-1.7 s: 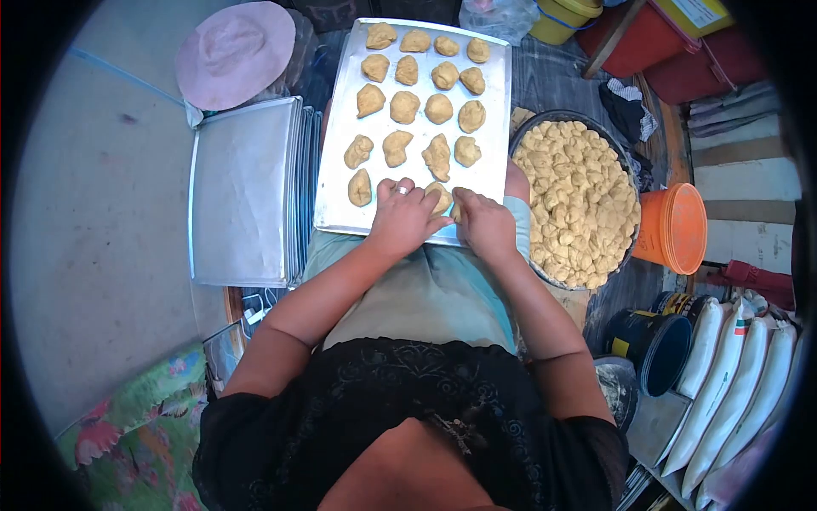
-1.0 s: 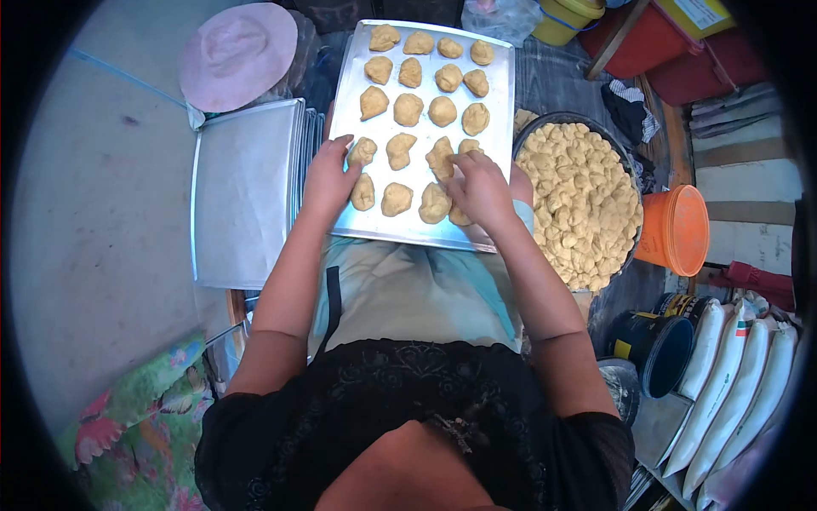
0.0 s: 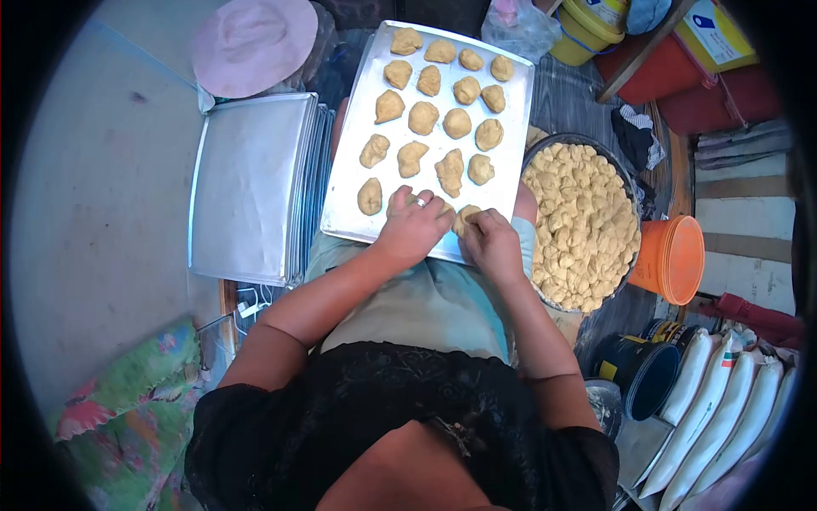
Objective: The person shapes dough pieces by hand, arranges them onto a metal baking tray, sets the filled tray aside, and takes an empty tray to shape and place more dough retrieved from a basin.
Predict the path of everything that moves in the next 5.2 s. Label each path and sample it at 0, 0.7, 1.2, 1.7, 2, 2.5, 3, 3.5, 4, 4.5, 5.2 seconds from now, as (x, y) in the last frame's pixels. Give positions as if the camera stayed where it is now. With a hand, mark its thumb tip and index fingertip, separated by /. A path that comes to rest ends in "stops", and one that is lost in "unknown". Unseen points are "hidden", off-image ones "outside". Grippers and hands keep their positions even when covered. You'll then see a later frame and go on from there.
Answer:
shiny metal baking tray: (249, 189) (249, 189) (249, 189) (249, 189) (251, 193) (261, 185) (430, 127) (433, 140) (434, 142) (439, 128) (439, 128)
left hand: (438, 229)/(448, 216) (376, 163)/(371, 145) (412, 128)/(417, 119) (296, 179)/(266, 161) (301, 242)/(279, 219) (274, 253)/(256, 228) (338, 153)/(328, 135) (347, 155)/(347, 135) (394, 129)/(393, 94) (541, 252)/(573, 228) (554, 236)/(566, 226)
right hand: (467, 230)/(471, 219) (461, 183)/(466, 153) (446, 124)/(445, 108) (351, 150)/(343, 119) (297, 204)/(279, 179) (272, 215)/(264, 200) (508, 156)/(514, 146) (556, 91)/(614, 70) (484, 116)/(510, 83) (540, 263)/(564, 234) (567, 248)/(574, 230)

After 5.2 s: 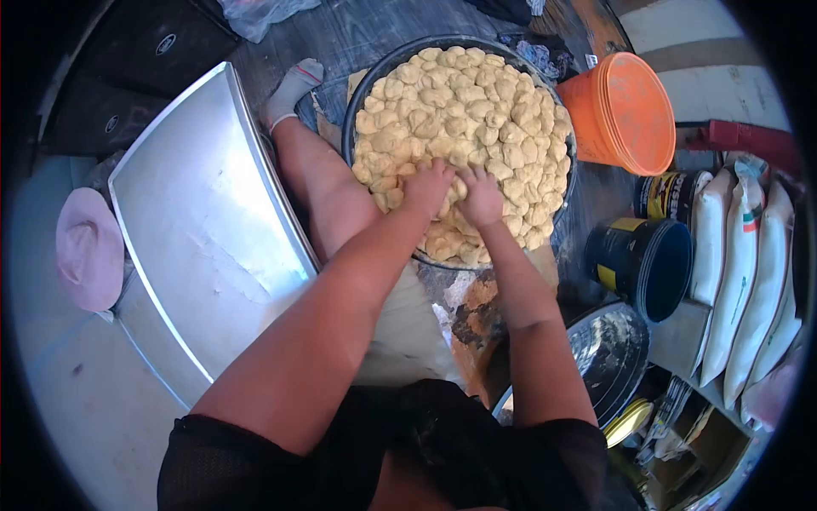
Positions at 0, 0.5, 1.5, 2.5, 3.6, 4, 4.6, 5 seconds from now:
clump of dough pieces: (453, 195) (277, 197) (197, 278) stops
dough piece: hidden hidden (162, 254) (124, 240) (121, 203) (121, 203) (127, 189) (131, 180)
dough piece: hidden hidden hidden (233, 214) (157, 157) (168, 143) (170, 138) (177, 135)
dough piece: hidden hidden hidden hidden (210, 209) (200, 126) (200, 121) (200, 117)
left hand: (438, 195)/(448, 171) (275, 264)/(223, 173) (381, 334)/(383, 298) (128, 235)/(119, 217) (148, 178)/(144, 162) (166, 168)/(169, 151) (146, 181)/(135, 159) (135, 189)/(122, 172)
right hand: (463, 198)/(460, 171) (298, 234)/(277, 171) (405, 279)/(404, 266) (241, 221)/(227, 205) (190, 222)/(187, 205) (183, 144)/(181, 122) (169, 163)/(148, 130) (191, 143)/(181, 111)

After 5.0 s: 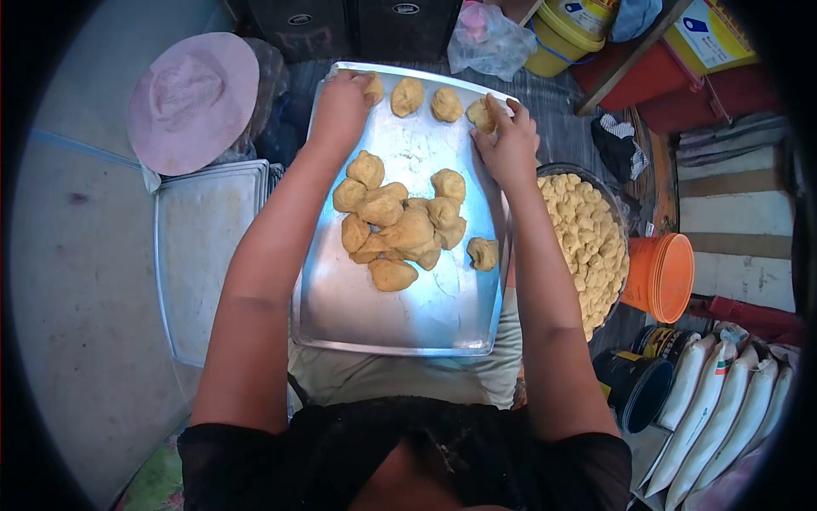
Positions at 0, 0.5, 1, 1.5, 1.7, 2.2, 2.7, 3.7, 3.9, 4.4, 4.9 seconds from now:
clump of dough pieces: (398, 224) (398, 224) (398, 224) (398, 224) (398, 224) (398, 224) (398, 224) (410, 284) (413, 289) (409, 288) (414, 296)
dough piece: (365, 169) (353, 146) stops
dough piece: (447, 185) (396, 143) stops
dough piece: hidden hidden (437, 134) (441, 156) stops
dough piece: hidden hidden (458, 192) (484, 163) stops
dough piece: hidden hidden hidden hidden hidden (364, 222) (341, 184) (337, 192) stops
dough piece: hidden hidden hidden hidden hidden (471, 227) (403, 202) (384, 201) stops
dough piece: hidden hidden hidden hidden hidden hidden (351, 223) hidden hidden (336, 260) (336, 268)
dough piece: hidden hidden hidden hidden hidden hidden hidden (461, 270) (455, 276) (459, 287) (463, 298)
left hand: (373, 100)/(370, 74) (350, 151)/(342, 128) (387, 138)/(384, 122) (437, 162)/(445, 147) (429, 174)/(437, 153) (359, 207)/(359, 201) (345, 202)/(339, 179) (386, 294)/(386, 266) (371, 314)/(367, 282) (355, 295)/(341, 264) (396, 334)/(386, 310)
right hand: (477, 128)/(490, 101) (391, 138)/(404, 123) (447, 151)/(453, 141) (476, 170)/(491, 148) (475, 181)/(490, 160) (467, 227)/(474, 216) (401, 203)/(411, 185) (472, 274)/(477, 260) (449, 302)/(454, 265) (419, 286)/(437, 254) (454, 314)/(472, 292)

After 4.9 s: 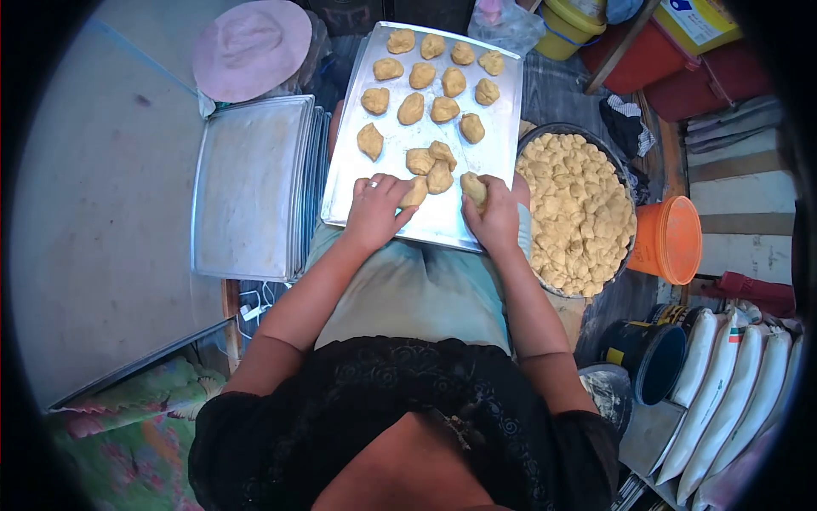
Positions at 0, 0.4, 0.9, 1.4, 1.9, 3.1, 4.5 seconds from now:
dough piece: (419, 161) (419, 161) (424, 149) (401, 151) hidden hidden hidden
dough piece: hidden hidden hidden (424, 144) (445, 149) (445, 149) (447, 160)
dough piece: (474, 189) (453, 204) (427, 223) stops
left hand: (414, 211)/(407, 187) (380, 186)/(369, 180) (369, 149)/(364, 126) (376, 146)/(373, 122) (439, 119)/(442, 101) (461, 91)/(466, 83) (430, 167)/(438, 151)
right hand: (466, 199)/(481, 179) (397, 212)/(410, 193) (434, 159)/(438, 133) (416, 153)/(421, 133) (463, 123)/(477, 112) (478, 100)/(486, 79) (445, 184)/(463, 150)

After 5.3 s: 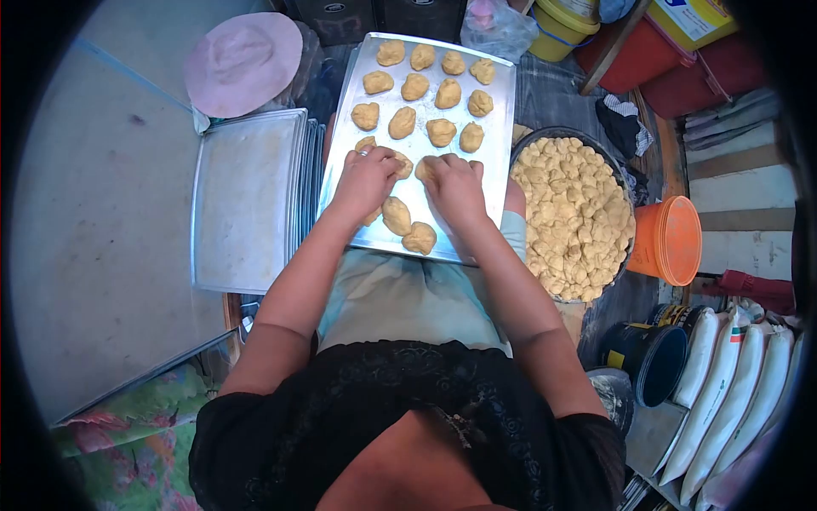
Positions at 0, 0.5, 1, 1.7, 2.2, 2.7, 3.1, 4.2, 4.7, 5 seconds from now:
dough piece: (348, 222) (348, 222) (348, 222) (348, 222) (348, 222) (348, 222) (348, 222) (379, 226) (389, 211) (388, 206)
dough piece: (369, 204) (369, 204) (369, 204) (369, 204) (369, 204) (369, 204) (369, 204) (352, 196) stops
dough piece: (396, 215) (396, 215) (396, 215) (396, 215) (396, 215) (396, 215) (399, 213) hidden (419, 215) (421, 215)
dough piece: (419, 238) (419, 238) (419, 238) (419, 238) (419, 238) (419, 238) (464, 215) (461, 217) (459, 217) (453, 217)
left hand: (394, 180)/(398, 167) (359, 156)/(360, 141) (376, 118)/(375, 100) (403, 174)/(404, 158) (392, 172)/(394, 153) (387, 190)/(392, 175) (410, 239)/(407, 214) (359, 206)/(354, 193) (385, 228)/(383, 208) (405, 231)/(414, 213)
right hand: (425, 184)/(424, 162) (462, 181)/(475, 165) (462, 147)/(472, 117) (425, 176)/(426, 153) (429, 190)/(432, 163) (448, 204)/(453, 185) (457, 227)/(465, 216) (384, 234)/(375, 209) (459, 231)/(464, 205) (444, 229)/(449, 201)

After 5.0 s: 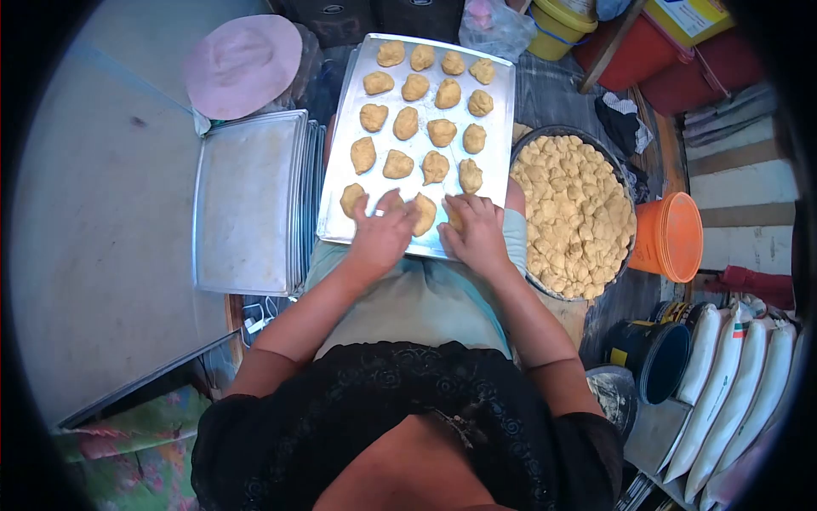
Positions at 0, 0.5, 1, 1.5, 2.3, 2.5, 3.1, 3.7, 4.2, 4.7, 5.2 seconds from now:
stained metal baking tray: (248, 203) (248, 203) (248, 203) (279, 200) (424, 146) (419, 145) (425, 143) (430, 120) (434, 109) (426, 109) (420, 107)
stack of metal trays with dough: hidden hidden hidden hidden (421, 155) (423, 149) (399, 143) (386, 126) (389, 125) (387, 125) (382, 123)
left hand: (407, 229)/(415, 211) (338, 230)/(326, 201) (288, 305)/(276, 274) (234, 274)/(202, 265) (343, 155)/(339, 133) (342, 152)/(333, 139) (317, 107)/(338, 106) (313, 95)/(332, 94) (328, 113)/(329, 104) (325, 113)/(327, 110) (323, 112)/(321, 110)
right hand: (446, 227)/(450, 199) (426, 228)/(417, 203) (331, 257)/(317, 232) (313, 234)/(297, 221) (498, 196)/(513, 169) (497, 168)/(504, 154) (504, 109)/(486, 114) (488, 86)/(474, 95) (482, 87)/(477, 97) (478, 88)/(476, 98) (472, 88)/(470, 96)

